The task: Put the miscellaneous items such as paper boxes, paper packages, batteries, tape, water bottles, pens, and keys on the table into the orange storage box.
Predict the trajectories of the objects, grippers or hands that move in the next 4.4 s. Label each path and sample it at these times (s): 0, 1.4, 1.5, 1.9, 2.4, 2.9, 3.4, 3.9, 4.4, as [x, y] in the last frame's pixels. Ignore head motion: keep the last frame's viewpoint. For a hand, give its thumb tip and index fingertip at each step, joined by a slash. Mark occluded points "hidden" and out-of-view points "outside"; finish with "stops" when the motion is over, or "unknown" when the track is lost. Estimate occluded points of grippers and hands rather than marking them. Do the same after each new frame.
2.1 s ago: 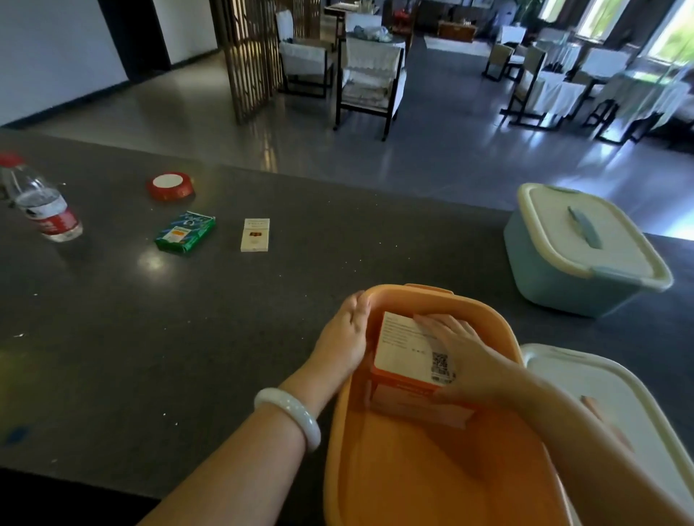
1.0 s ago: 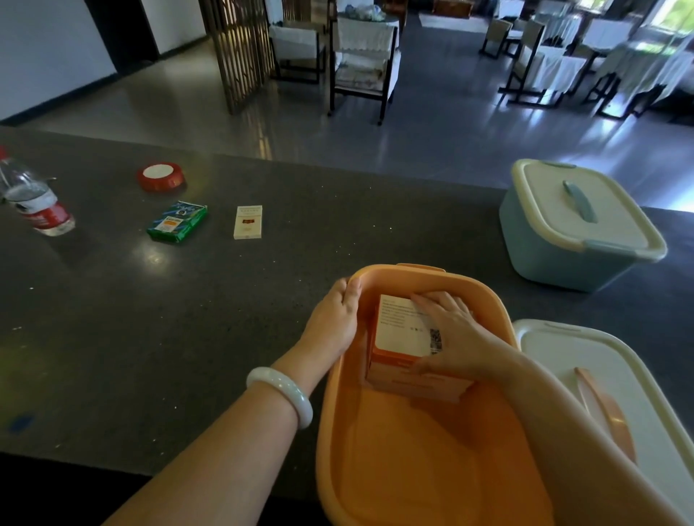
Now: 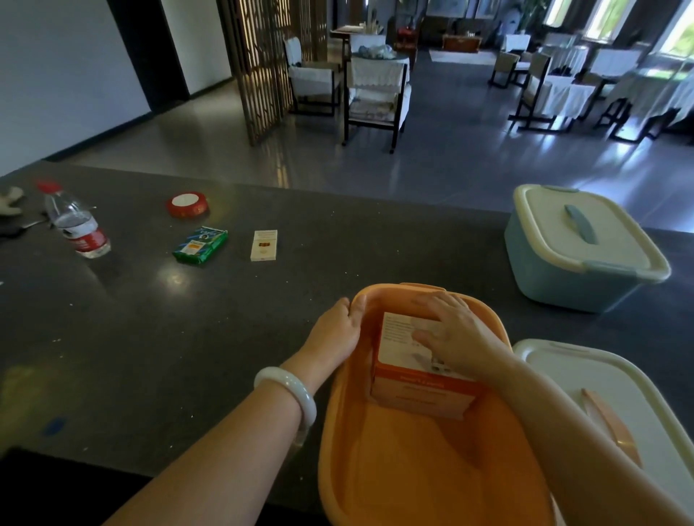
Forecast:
green and blue striped box: [201, 244] [201, 244] [201, 244] [206, 242] [220, 246] [237, 251] [312, 237] [395, 308] [403, 334]
small cream box: [265, 245] [265, 245] [265, 245] [263, 245] [251, 243] [269, 251] [348, 231] [453, 328] [447, 345]
left hand: [365, 291]/[362, 315] [182, 260]/[172, 241] [185, 250]/[177, 237] [204, 239]/[187, 230] [218, 245]/[203, 240] [230, 247]/[223, 237] [305, 233]/[298, 199] [391, 303]/[379, 254] [400, 326]/[392, 280]
right hand: [409, 328]/[406, 294] [223, 255]/[232, 233] [233, 249]/[245, 233] [258, 241]/[276, 241] [248, 248]/[261, 235] [265, 262]/[281, 250] [348, 247]/[362, 231] [454, 342]/[474, 324] [446, 354]/[466, 331]

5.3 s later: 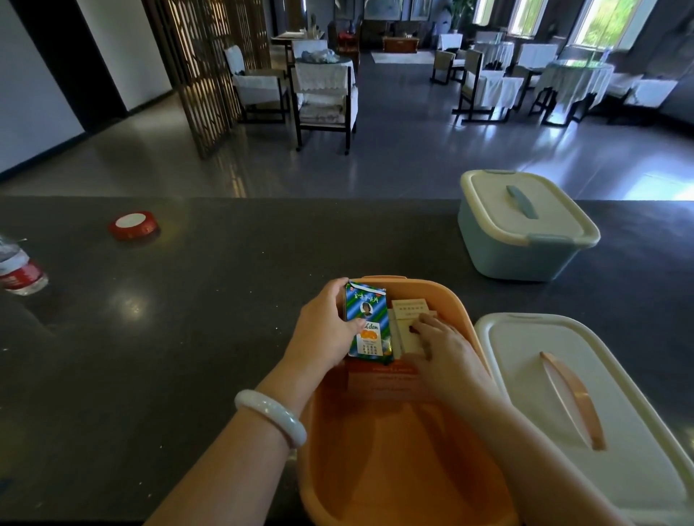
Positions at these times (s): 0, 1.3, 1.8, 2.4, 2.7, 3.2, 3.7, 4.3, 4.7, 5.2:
green and blue striped box: [368, 321] [381, 299] [383, 305] [375, 338] [375, 332] [379, 329] [379, 327] [377, 328] [368, 339] [368, 339]
small cream box: [410, 325] [415, 339] [415, 339] [414, 332] [413, 329] [409, 326] [409, 326] [408, 327] hidden hidden
left hand: [366, 316]/[349, 272] [395, 320]/[364, 265] [403, 334]/[369, 261] [375, 365]/[373, 284] [373, 364]/[367, 290] [379, 352]/[375, 295] [378, 351]/[376, 293] [378, 351]/[375, 292] [276, 305]/[265, 274] [48, 334]/[32, 305]
right hand: [402, 350]/[411, 312] [398, 283]/[395, 285] [399, 295]/[399, 282] [392, 304]/[389, 296] [413, 311]/[410, 294] [404, 324]/[403, 306] [404, 323]/[403, 309] [402, 319]/[403, 304] [312, 280]/[311, 268] [76, 310]/[84, 287]

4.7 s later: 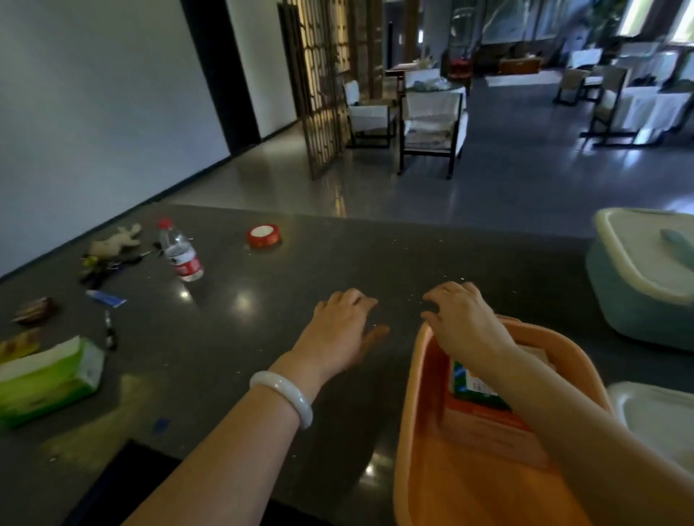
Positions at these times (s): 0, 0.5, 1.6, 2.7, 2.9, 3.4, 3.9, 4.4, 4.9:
green tissue pack: [49, 380] [49, 380] [34, 384] [235, 293] [350, 297] [531, 398] [472, 470] [483, 475] [486, 474]
flat pastel patterned packet: hidden outside outside [142, 275] [271, 272] [480, 324] [456, 349] [451, 354] [452, 360]
left hand: [388, 326]/[380, 295] [215, 315]/[207, 291] outside [187, 307]/[172, 286] [296, 308]/[281, 276] [448, 348]/[430, 301] [444, 377]/[431, 325] [443, 384]/[431, 327] [442, 387]/[431, 328]
right hand: [425, 308]/[424, 296] [234, 300]/[240, 283] [50, 407]/[31, 350] [243, 328]/[250, 248] [354, 340]/[366, 243] [530, 452]/[533, 327] outside/[472, 408] outside/[486, 418] outside/[498, 412]

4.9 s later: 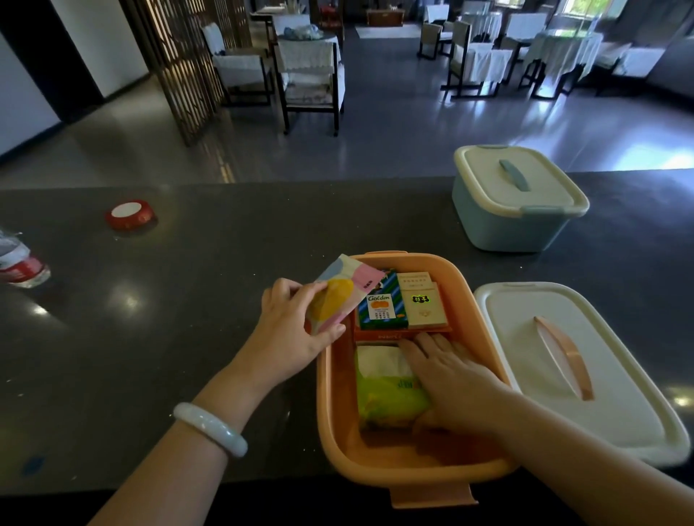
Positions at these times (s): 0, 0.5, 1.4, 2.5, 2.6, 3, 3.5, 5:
green tissue pack: [391, 385] [433, 411] stops
flat pastel patterned packet: [340, 292] [374, 306] [421, 380] [423, 372] [425, 372] [426, 372] [426, 373] hidden
left hand: [345, 324]/[327, 274] [377, 345]/[363, 283] [387, 391]/[414, 344] [402, 380]/[361, 318] [411, 377]/[364, 323] [408, 376]/[371, 336] [414, 381]/[378, 339] outside
right hand: [404, 423]/[395, 332] [439, 318]/[434, 292] [452, 310]/[447, 294] [454, 308]/[449, 292] [455, 308]/[449, 293] [456, 309]/[450, 291] [450, 314]/[449, 291] [95, 376]/[57, 360]

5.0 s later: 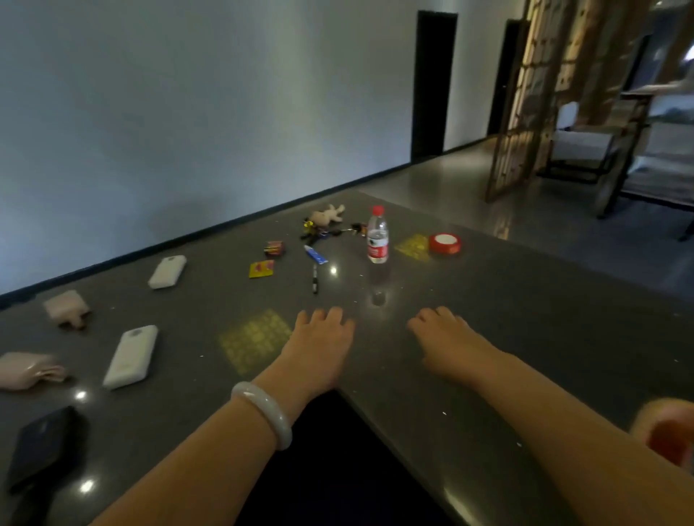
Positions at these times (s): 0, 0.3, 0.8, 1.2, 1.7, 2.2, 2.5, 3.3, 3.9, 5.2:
yellow carded battery pack: [261, 268] [261, 268] [261, 268] [261, 268] [266, 268] [265, 275] [269, 285] [464, 315] outside outside
red and black battery bundle: [274, 248] [274, 248] [274, 248] [274, 248] [274, 248] [278, 257] [290, 266] [530, 317] outside outside
left hand: [343, 352]/[347, 324] [275, 329]/[279, 301] [266, 315]/[267, 286] [265, 293]/[258, 269] [266, 273]/[257, 255] [265, 277]/[260, 264] [269, 288]/[265, 275] [466, 327]/[467, 296] outside outside
right hand: [425, 348]/[410, 323] [355, 319]/[346, 303] [314, 301]/[318, 285] [285, 276]/[290, 259] [273, 260]/[282, 240] [276, 266]/[281, 248] [285, 277]/[293, 258] [512, 336]/[541, 299] outside outside

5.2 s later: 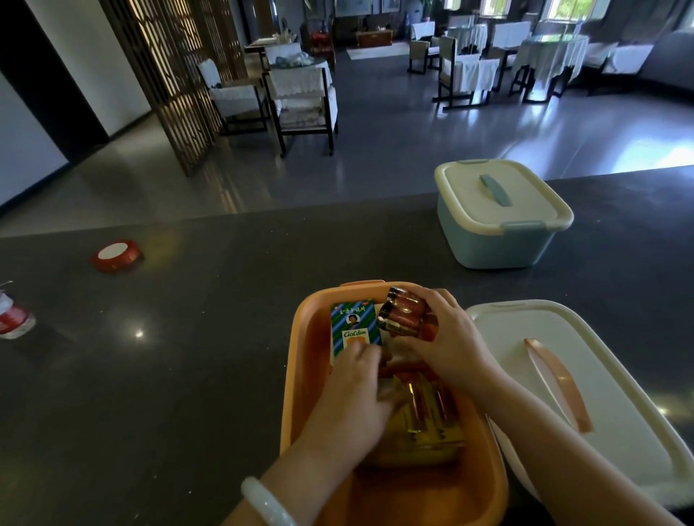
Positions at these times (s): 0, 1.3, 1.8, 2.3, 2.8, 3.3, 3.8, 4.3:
red and black battery bundle: [407, 314] [379, 406] [382, 398] [378, 397] [380, 401] [374, 397] hidden hidden
left hand: [404, 386]/[398, 338] [392, 436]/[375, 363] [405, 429]/[376, 359] [395, 427]/[373, 361] [387, 422]/[370, 356] [285, 363]/[263, 319] [118, 363]/[100, 349] [78, 337]/[62, 325]
right hand: [389, 338]/[401, 286] [406, 359]/[389, 338] [404, 346]/[396, 335] [404, 350]/[396, 337] [404, 352]/[395, 338] [335, 327]/[329, 314] [160, 349]/[162, 319] [90, 321]/[110, 289]

